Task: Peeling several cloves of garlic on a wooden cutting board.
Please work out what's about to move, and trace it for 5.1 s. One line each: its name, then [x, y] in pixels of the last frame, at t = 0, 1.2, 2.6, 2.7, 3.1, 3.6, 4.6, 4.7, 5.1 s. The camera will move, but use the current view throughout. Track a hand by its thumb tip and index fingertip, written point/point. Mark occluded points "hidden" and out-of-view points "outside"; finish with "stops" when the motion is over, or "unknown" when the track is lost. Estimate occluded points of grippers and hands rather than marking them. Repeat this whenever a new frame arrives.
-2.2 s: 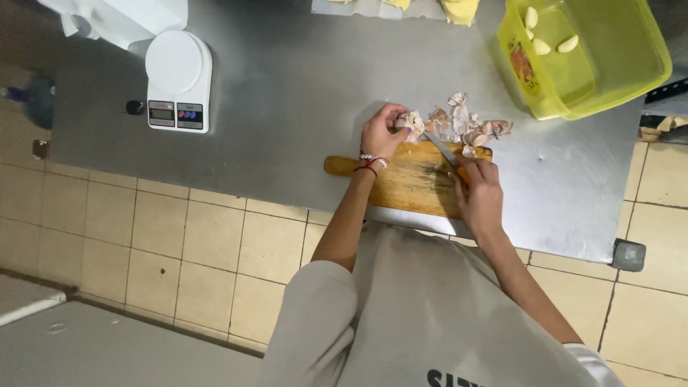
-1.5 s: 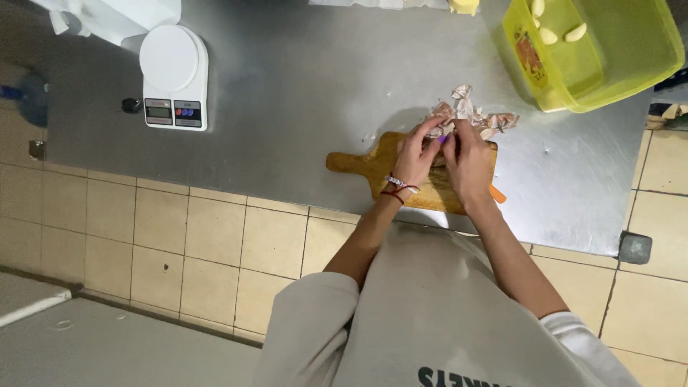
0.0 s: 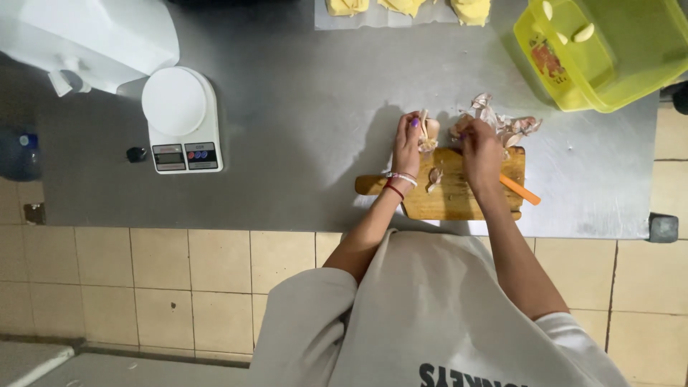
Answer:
garlic bulb with stem: [428, 132] [441, 124] [440, 116] [443, 115] [403, 115] [420, 122] [422, 140] [420, 150] [415, 119]
left hand: [415, 119]/[423, 117] [430, 114]/[432, 108] [432, 106]/[433, 102] [436, 106]/[439, 101] [390, 100]/[399, 103] [409, 109]/[415, 107] [419, 130]/[425, 147] [421, 140]/[423, 154] [407, 125]/[405, 140]
right hand: [467, 134]/[465, 128] [450, 122]/[458, 120] [442, 109]/[444, 104] [444, 110]/[446, 106] [480, 107]/[472, 107] [427, 117]/[429, 113] [412, 129]/[420, 133] [410, 136]/[419, 138] [449, 106]/[457, 109]

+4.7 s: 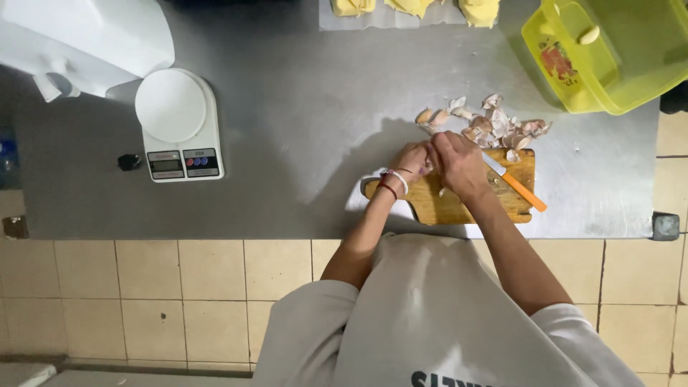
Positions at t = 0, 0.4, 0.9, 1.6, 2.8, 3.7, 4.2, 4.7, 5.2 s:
garlic bulb with stem: [430, 156] [428, 126] [459, 140] [498, 78] stops
pile of papery garlic skins: [505, 126] [505, 126] [505, 126] [517, 122] [515, 123] [526, 114] [526, 111] [523, 111] [513, 107]
left hand: [428, 145]/[430, 159] [424, 133]/[420, 148] [457, 158]/[450, 144] [425, 149]/[424, 144] [420, 132]/[416, 137] [430, 149]/[426, 147] [427, 142]/[421, 139] [406, 138]/[404, 134] [479, 126]/[484, 122]
right hand: [428, 144]/[437, 146] [463, 113]/[471, 115] [459, 147]/[458, 155] [471, 114]/[474, 112] [470, 130]/[472, 128] [502, 125]/[496, 113] [498, 125]/[498, 116] [542, 134]/[544, 115] [538, 139]/[540, 120]

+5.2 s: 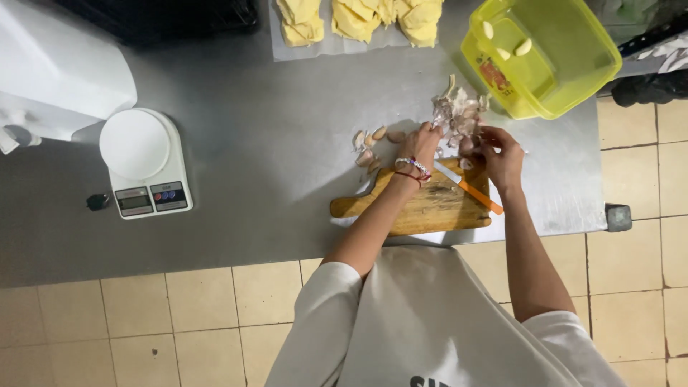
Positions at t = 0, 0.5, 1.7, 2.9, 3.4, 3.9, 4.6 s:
orange-handled knife: [463, 185] [463, 185] [461, 196] [456, 207] [456, 207] [442, 193] [440, 202]
plump garlic clove: [365, 158] [365, 158] [365, 158] [351, 166] [352, 163] [352, 159] [366, 170]
pile of papery garlic skins: [460, 118] [463, 117] [450, 129] stops
left hand: [432, 138]/[436, 134] [450, 139]/[450, 128] [432, 176]/[425, 165] [360, 179]/[352, 174] [351, 174]/[348, 169] [413, 144]/[423, 137] [372, 174]/[362, 169]
right hand: [486, 145]/[485, 129] [484, 186]/[468, 175] [453, 212]/[452, 201] [405, 182]/[395, 171] [370, 166]/[366, 163] [456, 196]/[460, 183] [445, 210]/[452, 199]

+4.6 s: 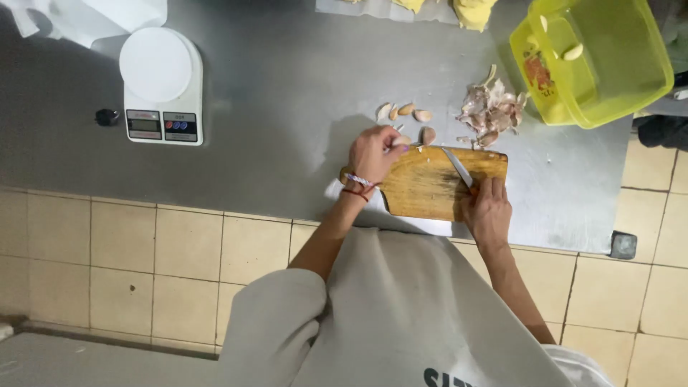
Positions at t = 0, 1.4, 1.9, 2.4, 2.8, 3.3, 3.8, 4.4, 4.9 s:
orange-handled knife: [471, 186] [478, 201] [472, 200] [465, 204] [493, 210] [532, 190] [552, 201] [527, 171] [527, 179]
plump garlic clove: [400, 141] [437, 182] [439, 180] [433, 182] [462, 183] [480, 191] [498, 202] [447, 173] [467, 176]
left hand: [405, 147]/[396, 139] [440, 186]/[436, 179] [439, 184]/[436, 176] [429, 186]/[427, 177] [450, 185]/[449, 173] [482, 199]/[484, 181] [489, 195]/[496, 194] [435, 167]/[447, 165] [457, 167]/[464, 162]
right hand: [471, 198]/[481, 188] [473, 225]/[464, 189] [471, 228]/[460, 188] [466, 227]/[454, 191] [469, 218]/[476, 196] [488, 193]/[487, 202] [505, 205]/[504, 207] [494, 179]/[497, 178] [480, 182]/[479, 176]

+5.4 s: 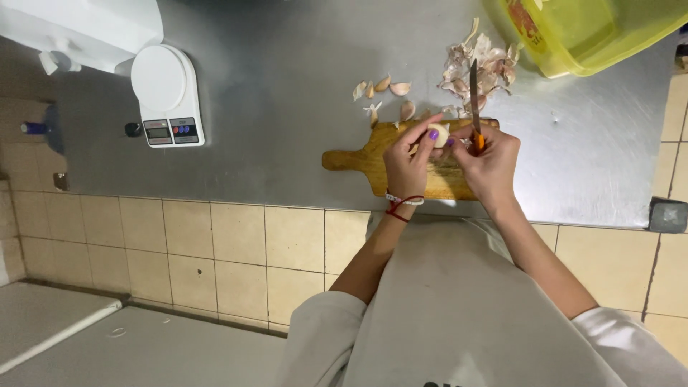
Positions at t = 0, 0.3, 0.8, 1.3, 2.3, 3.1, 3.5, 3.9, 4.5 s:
orange-handled knife: [476, 126] [483, 124] [481, 126] [463, 132] [489, 71] [405, 126] [404, 134] [391, 154] [486, 89]
plump garlic clove: [439, 134] [443, 136] [443, 139] [443, 144] [384, 136] [395, 123] [398, 133] [386, 114] [388, 114]
left hand: [433, 129]/[437, 113] [438, 131]/[446, 118] [445, 136]/[438, 106] [439, 141]/[441, 123] [375, 133]/[393, 125] [377, 126]/[389, 99] [374, 132]/[393, 113] [359, 110]/[390, 87] [367, 109]/[389, 93]
right hand: [455, 140]/[457, 139] [459, 139]/[460, 139] [457, 144]/[458, 143] [444, 145]/[451, 145] [500, 83]/[487, 53] [407, 126]/[402, 134] [383, 138]/[396, 137] [380, 152]/[396, 156] [461, 99]/[477, 90]

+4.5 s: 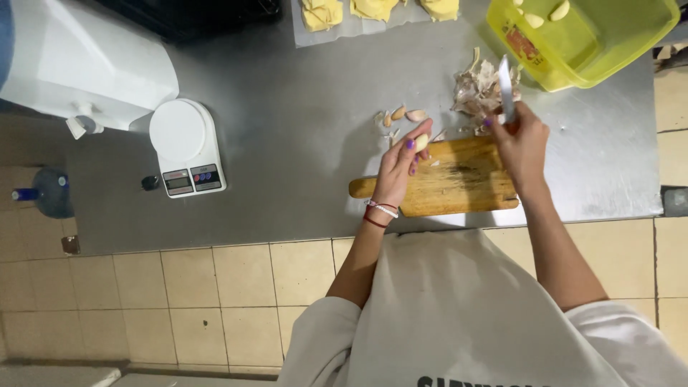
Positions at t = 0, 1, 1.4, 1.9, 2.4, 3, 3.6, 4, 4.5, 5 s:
orange-handled knife: [510, 114] [493, 173] [490, 181] [454, 191] [455, 193] [454, 188] [448, 187] [482, 148] [498, 175] [484, 162]
plump garlic clove: [420, 143] outside outside hidden hidden hidden hidden hidden hidden hidden
large pinkish garlic clove: [426, 135] [426, 135] [441, 134] [430, 177] [428, 178] [431, 168] [411, 146] [425, 148] [425, 150] [456, 172]
left hand: [410, 139]/[426, 123] [421, 131]/[415, 122] [448, 141]/[440, 125] [433, 184]/[430, 176] [431, 182]/[430, 174] [434, 170]/[429, 161] [406, 146]/[410, 139] [415, 150]/[419, 140] [418, 152]/[421, 142] [454, 165]/[458, 158]
right hand: [487, 124]/[500, 116] [481, 176]/[488, 156] [491, 190]/[491, 174] [470, 209]/[452, 179] [467, 210]/[454, 180] [462, 207]/[452, 176] [464, 206]/[449, 178] [480, 144]/[481, 135] [491, 179]/[495, 162] [471, 160]/[468, 168]

